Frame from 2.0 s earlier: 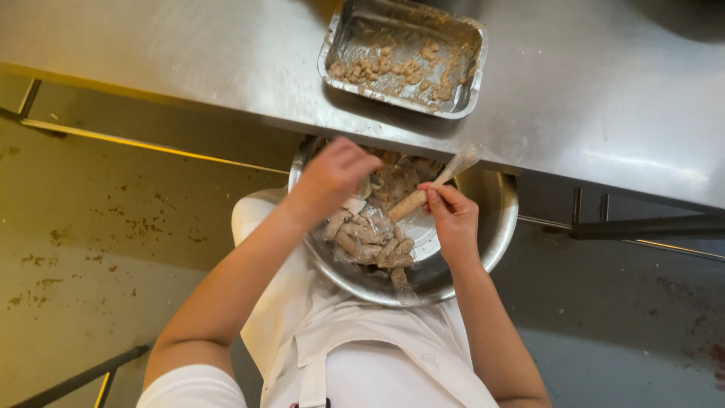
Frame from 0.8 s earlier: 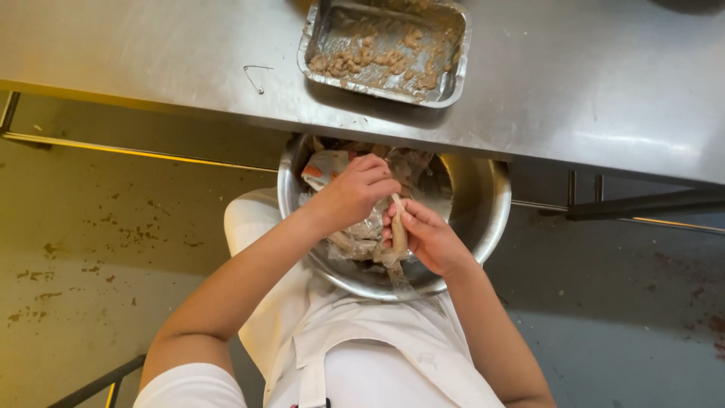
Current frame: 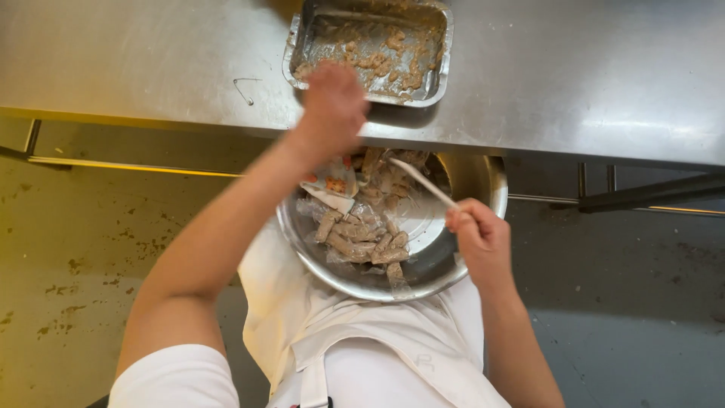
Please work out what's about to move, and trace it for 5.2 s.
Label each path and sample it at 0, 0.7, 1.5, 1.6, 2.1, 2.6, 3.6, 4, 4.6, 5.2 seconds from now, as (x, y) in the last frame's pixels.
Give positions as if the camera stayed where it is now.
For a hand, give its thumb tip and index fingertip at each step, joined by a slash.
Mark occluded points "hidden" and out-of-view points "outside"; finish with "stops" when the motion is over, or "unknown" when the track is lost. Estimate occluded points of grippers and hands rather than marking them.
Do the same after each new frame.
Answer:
small sausage in clear casing: (453, 209) (369, 208) (385, 242) (383, 244) (381, 246) (387, 239) (369, 213) hidden hidden hidden
small sausage in clear casing: hidden hidden hidden hidden hidden hidden hidden hidden (402, 221) (385, 262)
left hand: (348, 112)/(348, 117) (377, 216)/(386, 229) (382, 231)/(381, 230) (380, 235)/(379, 234) (377, 238)/(379, 234) (376, 207)/(380, 198) (371, 225)/(370, 194) (334, 90)/(341, 51) (396, 219)/(405, 207) (351, 189)/(362, 194)
right hand: (456, 218)/(448, 230) (393, 200)/(388, 202) (389, 230)/(386, 228) (388, 233)/(384, 229) (381, 238)/(385, 233) (384, 220)/(376, 223) (386, 215)/(382, 214) (396, 252)/(395, 253) (414, 213)/(408, 204) (387, 248)/(384, 250)

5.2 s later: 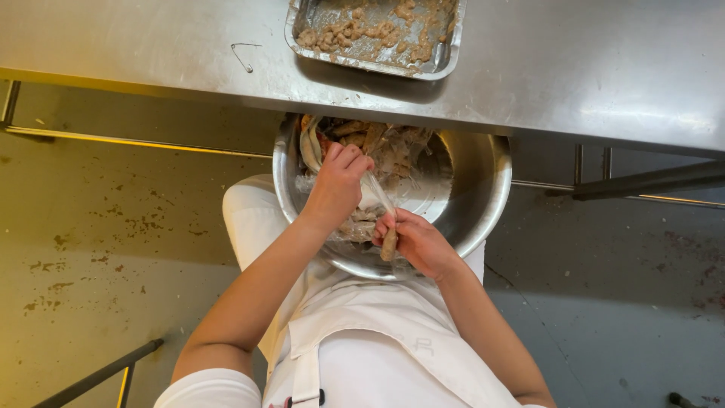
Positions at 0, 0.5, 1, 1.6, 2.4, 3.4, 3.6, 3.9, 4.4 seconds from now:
open metal safety pin: (242, 54) (242, 54) (242, 54) (242, 54) (390, 163) (245, 44) stops
small sausage in clear casing: (390, 241) (388, 206) (385, 201) (379, 203) (389, 184) (385, 194) (390, 213) (390, 218) (396, 215)
left hand: (357, 166)/(368, 171) (392, 181)/(403, 202) (366, 170)/(375, 183) (379, 181)/(382, 185) (361, 160)/(375, 156) (332, 138)/(335, 130) (386, 202)/(386, 200) (385, 210)/(383, 208) (394, 200)/(393, 199)
right hand: (393, 227)/(390, 229) (392, 210)/(380, 200) (389, 203)/(384, 212) (379, 202)/(377, 203) (411, 172)/(407, 173) (401, 190)/(398, 189) (394, 198)/(390, 198) (393, 208)/(398, 200) (395, 207)/(391, 205)

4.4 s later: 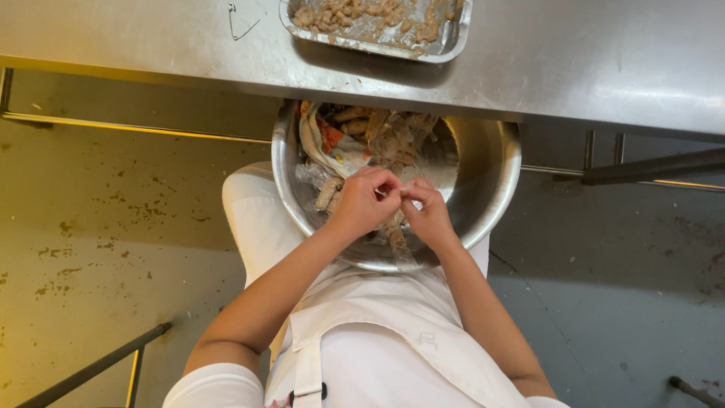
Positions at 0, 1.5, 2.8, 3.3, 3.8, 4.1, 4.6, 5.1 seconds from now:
small sausage in clear casing: hidden hidden (387, 206) (407, 203) (400, 191) (401, 189) (407, 194) (391, 222)
left hand: (398, 191)/(397, 189) (338, 6)/outside (386, 165)/(396, 185) (276, 84)/(256, 50) (397, 167)/(397, 170) (395, 164)/(403, 167) (365, 150)/(366, 113) (391, 177)/(394, 194)
right hand: (400, 198)/(395, 195) (398, 235)/(395, 227) (390, 201)/(378, 208) (405, 195)/(397, 199) (416, 163)/(409, 161) (417, 167)/(411, 163) (405, 187)/(400, 194) (410, 191)/(408, 198)

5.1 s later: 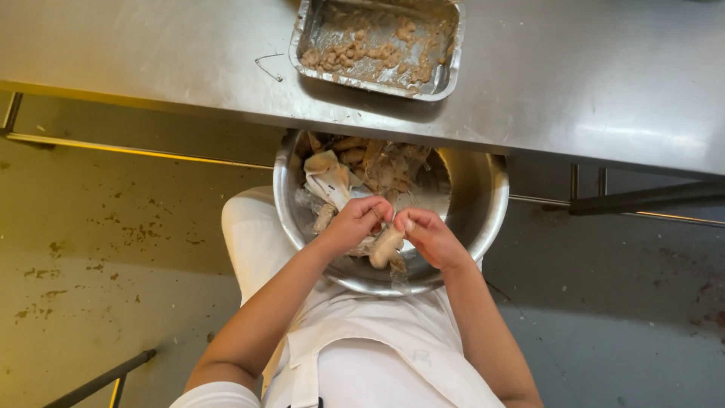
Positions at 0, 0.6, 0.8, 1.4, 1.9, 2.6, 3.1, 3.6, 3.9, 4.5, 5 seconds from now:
white cloth with orange print: (331, 181) (331, 181) (331, 181) (331, 181) (331, 181) (369, 215) (385, 222) (382, 231) stops
small sausage in clear casing: hidden hidden hidden hidden hidden hidden hidden (417, 190) (408, 212) (407, 228) (436, 203)
left hand: (386, 203)/(389, 219) (384, 229)/(384, 227) (383, 232)/(383, 229) (378, 237)/(380, 233) (385, 219)/(388, 214) (362, 208)/(367, 207) (363, 212)/(373, 203) (414, 190)/(424, 173) (421, 162)/(426, 177) (394, 206)/(405, 188) (393, 166)/(391, 160)
right hand: (404, 216)/(402, 223) (390, 228)/(388, 225) (390, 230)/(387, 225) (387, 235)/(390, 229) (391, 235)/(385, 229) (379, 233)/(373, 238) (414, 161)/(427, 162) (425, 178)/(425, 176) (422, 190)/(413, 181) (405, 208)/(396, 215) (437, 208)/(429, 214)

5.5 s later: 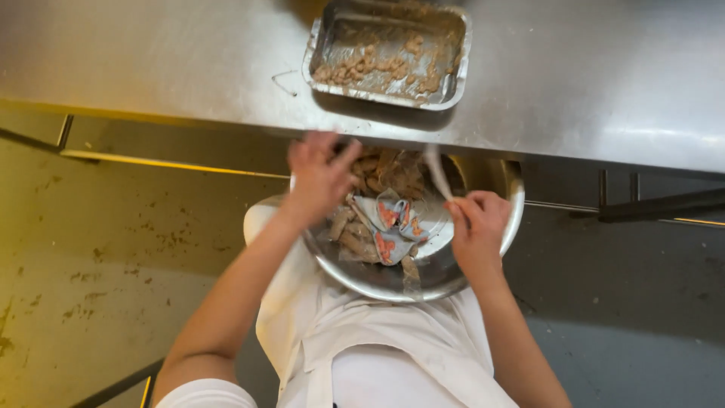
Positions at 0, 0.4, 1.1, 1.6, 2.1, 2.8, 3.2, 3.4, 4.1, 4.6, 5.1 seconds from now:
white cloth with orange print: (389, 228) (389, 228) (389, 228) (389, 228) (389, 228) (389, 228) (389, 228) (389, 228) (378, 219) (363, 218) (333, 210)
small sausage in clear casing: (453, 206) (396, 211) (409, 211) (400, 208) (406, 220) (396, 240) (398, 248) (407, 258) (362, 211) hidden hidden
small sausage in clear casing: (410, 270) (410, 270) (410, 270) (410, 270) (410, 270) (410, 270) (410, 270) (410, 270) (409, 268) (408, 268) (439, 229)
left hand: (360, 179)/(362, 143) (388, 206)/(395, 211) (303, 121)/(293, 94) (374, 184)/(392, 181) (278, 87)/(273, 74) (392, 245)/(389, 242) (394, 243)/(394, 239) (403, 227)/(406, 223) (364, 214)/(371, 219) (376, 224)/(385, 211) (431, 234)/(433, 234)
right hand: (450, 209)/(446, 213) (407, 199)/(403, 202) (431, 204)/(427, 203) (421, 197)/(417, 195) (430, 213)/(424, 211) (399, 240)/(403, 233) (398, 246)/(397, 238) (408, 239)/(402, 235) (379, 239)/(375, 244) (401, 300)/(406, 263) (457, 211)/(445, 198)

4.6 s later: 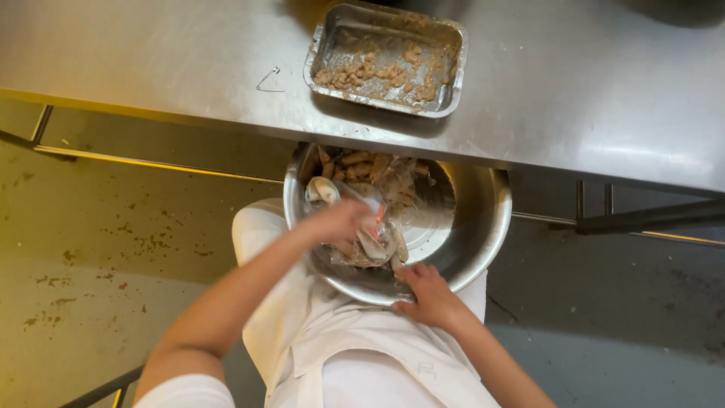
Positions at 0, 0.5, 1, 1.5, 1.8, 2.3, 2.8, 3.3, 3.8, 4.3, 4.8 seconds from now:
white cloth with orange print: (360, 218) (337, 206) stops
small sausage in clear casing: (400, 270) (433, 231) (399, 251) (388, 229) (400, 240) (393, 226) (398, 235) (406, 230) (383, 245) (389, 249) (388, 252)
left hand: (371, 225)/(380, 212) (425, 235)/(427, 236) (390, 184)/(398, 195) (394, 203)/(400, 219) (286, 105)/(271, 87) (364, 196)/(374, 193) (385, 190)/(385, 201) (365, 189)/(363, 154) (385, 222)/(389, 230) (386, 238)/(387, 238) (386, 247)/(386, 240)
right hand: (393, 302)/(398, 266) (451, 213)/(439, 201) (398, 240)/(390, 239) (394, 232)/(386, 241) (404, 239)/(396, 250) (414, 214)/(408, 212) (414, 212)/(409, 212) (403, 222)/(404, 229) (397, 231)/(398, 230) (395, 240)/(391, 236) (388, 248)/(391, 240)

